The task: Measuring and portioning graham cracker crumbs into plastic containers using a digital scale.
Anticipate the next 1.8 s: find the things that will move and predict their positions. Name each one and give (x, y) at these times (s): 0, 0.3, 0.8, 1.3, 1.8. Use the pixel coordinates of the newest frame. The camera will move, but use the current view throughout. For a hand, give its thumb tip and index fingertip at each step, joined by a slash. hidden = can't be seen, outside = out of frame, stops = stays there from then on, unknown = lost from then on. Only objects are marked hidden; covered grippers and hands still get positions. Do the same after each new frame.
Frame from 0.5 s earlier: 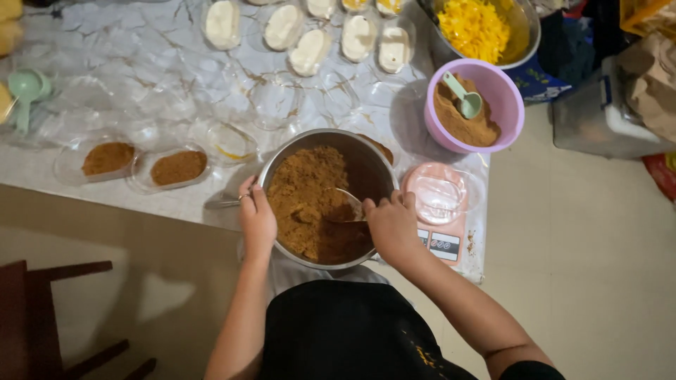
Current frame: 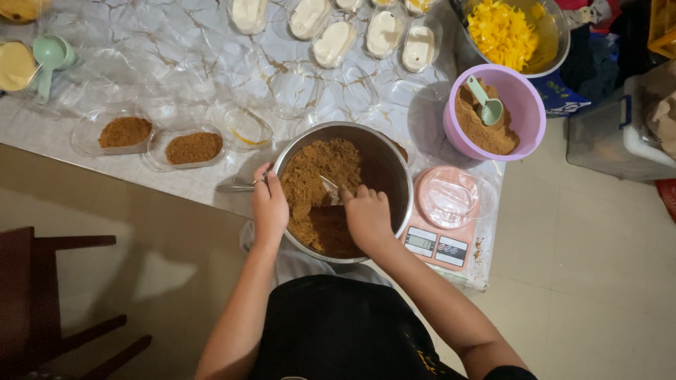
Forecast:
metal scooping spoon: (334, 192) (335, 194) (356, 199) (361, 205) (413, 203)
right hand: (357, 208)/(346, 188) (365, 207)/(347, 189) (391, 211)/(382, 192) (393, 217)/(386, 199) (446, 227)/(442, 206)

